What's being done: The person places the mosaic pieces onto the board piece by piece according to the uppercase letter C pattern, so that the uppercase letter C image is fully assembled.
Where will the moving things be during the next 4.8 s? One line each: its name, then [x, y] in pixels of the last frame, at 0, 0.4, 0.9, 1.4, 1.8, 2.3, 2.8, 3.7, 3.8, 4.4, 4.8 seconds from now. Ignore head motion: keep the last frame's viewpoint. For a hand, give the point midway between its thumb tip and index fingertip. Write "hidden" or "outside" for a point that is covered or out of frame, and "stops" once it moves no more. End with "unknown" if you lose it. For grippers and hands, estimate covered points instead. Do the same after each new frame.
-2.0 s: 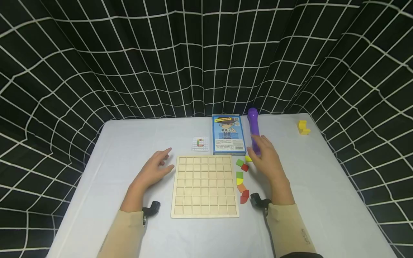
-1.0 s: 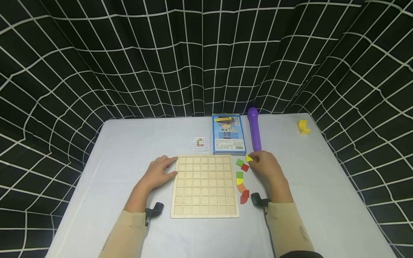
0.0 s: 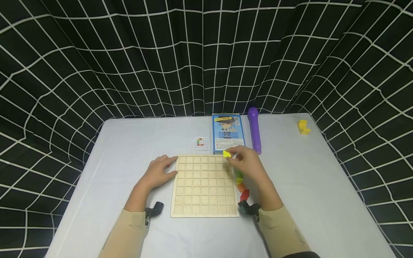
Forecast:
yellow quarter-circle tile: [226, 154] [214, 163] [212, 166] stops
red square tile: [246, 167] [246, 167] [246, 167] [246, 167] [246, 167] [245, 166] [243, 157] [207, 166] stops
right hand: [231, 156] [218, 164] [217, 167] [220, 165] [243, 154] [250, 170] [247, 159] [211, 167] [210, 167] [212, 164] [238, 172]

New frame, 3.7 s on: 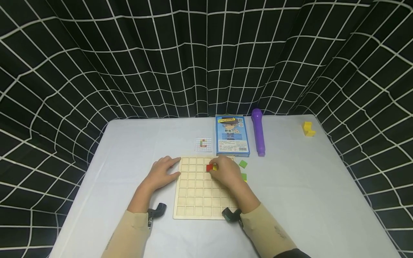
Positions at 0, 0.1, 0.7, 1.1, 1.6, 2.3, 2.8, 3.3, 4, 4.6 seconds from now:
yellow quarter-circle tile: [243, 183] [243, 183] [243, 183] [243, 183] [243, 183] [242, 184] [240, 180] [243, 178] [244, 180] [232, 169]
right hand: [214, 168] [214, 169] [216, 166] [241, 174] [247, 185] [246, 185] [245, 181] [246, 178] [249, 182] [236, 169]

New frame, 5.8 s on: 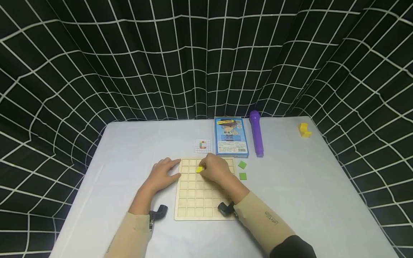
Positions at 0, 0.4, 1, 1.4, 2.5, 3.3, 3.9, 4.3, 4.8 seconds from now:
green square tile: [243, 165] [243, 165] [243, 165] [243, 165] [243, 164] [221, 166] [200, 178] stops
right hand: [205, 170] [206, 170] [213, 165] [230, 162] [249, 166] [226, 167] [205, 179] [205, 179] [231, 169]

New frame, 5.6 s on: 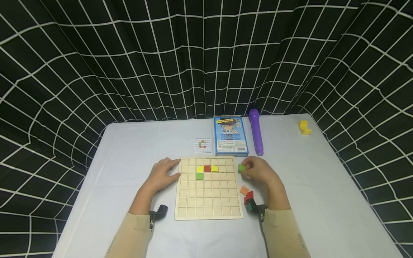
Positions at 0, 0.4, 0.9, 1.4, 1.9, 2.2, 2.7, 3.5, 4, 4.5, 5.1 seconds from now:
green square tile: [242, 168] [228, 165] [203, 184] [200, 184] stops
red quarter-circle tile: [246, 201] [246, 201] hidden hidden hidden hidden [248, 200] [235, 192] [200, 195] [199, 192] [200, 192]
right hand: [246, 171] [235, 168] [208, 185] [205, 186] [210, 186] [237, 188] [251, 203] [242, 195] [206, 197] [205, 193] [233, 188]

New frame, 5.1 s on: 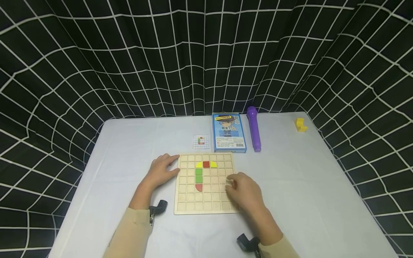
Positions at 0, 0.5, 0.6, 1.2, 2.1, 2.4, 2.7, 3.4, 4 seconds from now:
orange square tile: [243, 185] [243, 184] [243, 183] [214, 184] [207, 188] stops
red quarter-circle tile: [249, 188] [249, 188] [249, 188] [249, 188] [249, 188] [249, 188] [249, 187] [246, 187] [226, 183]
right hand: [232, 183] [249, 185] [249, 184] [218, 186] [223, 187] [251, 189] [255, 191] [251, 189] [228, 186]

